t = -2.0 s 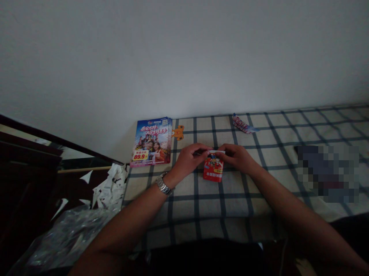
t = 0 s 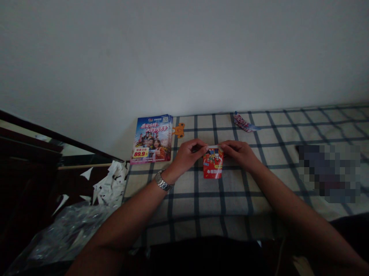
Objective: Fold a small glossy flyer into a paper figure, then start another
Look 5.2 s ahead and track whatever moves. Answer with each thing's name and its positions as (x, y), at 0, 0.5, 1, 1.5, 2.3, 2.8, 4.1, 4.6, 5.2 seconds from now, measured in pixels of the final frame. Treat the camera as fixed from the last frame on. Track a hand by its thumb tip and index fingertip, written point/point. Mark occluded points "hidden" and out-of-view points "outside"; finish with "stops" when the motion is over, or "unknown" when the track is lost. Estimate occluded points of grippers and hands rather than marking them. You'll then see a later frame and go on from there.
right hand: (221, 147)/(217, 150) (220, 148)/(218, 153) (220, 149)/(222, 158) (219, 150)/(218, 155) (219, 152)/(219, 158) (218, 153)/(214, 156) (219, 152)/(215, 157) (218, 156)/(218, 162) (220, 152)/(217, 156)

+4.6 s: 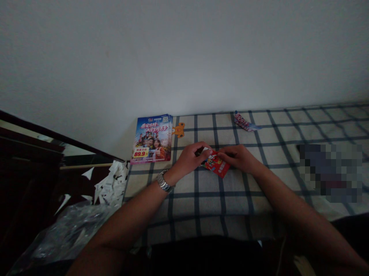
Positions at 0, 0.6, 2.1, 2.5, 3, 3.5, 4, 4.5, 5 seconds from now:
small red glossy flyer: (216, 162) (213, 158) (211, 158) (214, 162) (211, 158) (211, 158) (214, 159) (214, 158) (212, 154)
left hand: (214, 151)/(212, 154) (210, 147)/(208, 151) (209, 148)/(208, 151) (212, 152)/(212, 155) (209, 148)/(208, 150) (210, 148)/(208, 150) (212, 150)/(211, 152) (209, 147)/(207, 152) (206, 146)/(206, 146)
right hand: (218, 155)/(218, 162) (220, 152)/(217, 155) (220, 150)/(217, 155) (218, 155)/(215, 158) (219, 150)/(217, 155) (220, 149)/(219, 155) (218, 151)/(216, 153) (219, 149)/(218, 151) (220, 149)/(217, 146)

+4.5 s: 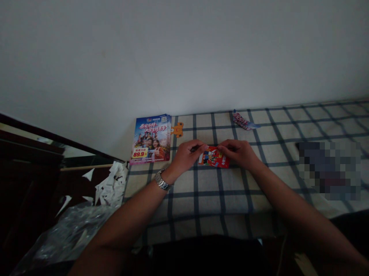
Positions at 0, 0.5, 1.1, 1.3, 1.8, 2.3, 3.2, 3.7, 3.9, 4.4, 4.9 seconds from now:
small red glossy flyer: (213, 157) (212, 153) (212, 151) (212, 152) (214, 151) (212, 147) (212, 146) (209, 143) stops
left hand: (208, 146)/(206, 151) (205, 145)/(205, 146) (206, 150)/(209, 148) (210, 155)/(212, 153) (207, 158)/(214, 153) (208, 158)/(212, 151) (209, 160)/(215, 151) (208, 157)/(212, 147) (210, 157)/(214, 149) (211, 157)/(213, 151) (206, 151)/(214, 142)
right hand: (218, 148)/(217, 151) (219, 148)/(216, 145) (221, 146)/(218, 144) (220, 146)/(217, 144) (222, 144)/(218, 142) (220, 147)/(215, 143) (219, 151)/(213, 146) (217, 154)/(212, 145) (216, 154)/(212, 146) (217, 154)/(213, 146) (219, 152)/(221, 149)

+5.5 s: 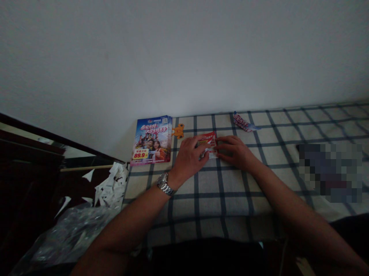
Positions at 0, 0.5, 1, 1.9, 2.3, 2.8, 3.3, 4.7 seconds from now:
left hand: (206, 152)/(210, 146) (198, 150)/(206, 147) (208, 158)/(208, 149) (203, 158)/(208, 157) (206, 161)/(212, 159) (208, 162)/(213, 161) (209, 164)/(216, 162) (208, 164)/(219, 159)
right hand: (218, 155)/(214, 150) (218, 155)/(215, 150) (219, 155)/(215, 150) (223, 152)/(221, 152) (225, 151)/(224, 150) (223, 148)/(222, 147) (219, 147)/(219, 145) (217, 146)/(219, 144)

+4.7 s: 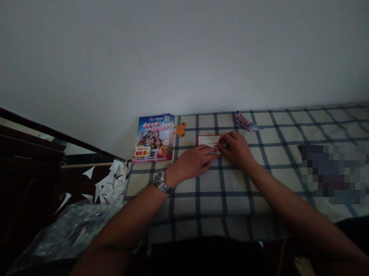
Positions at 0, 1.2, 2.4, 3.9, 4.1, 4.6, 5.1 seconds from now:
right hand: (219, 145)/(221, 143) (221, 154)/(214, 150) stops

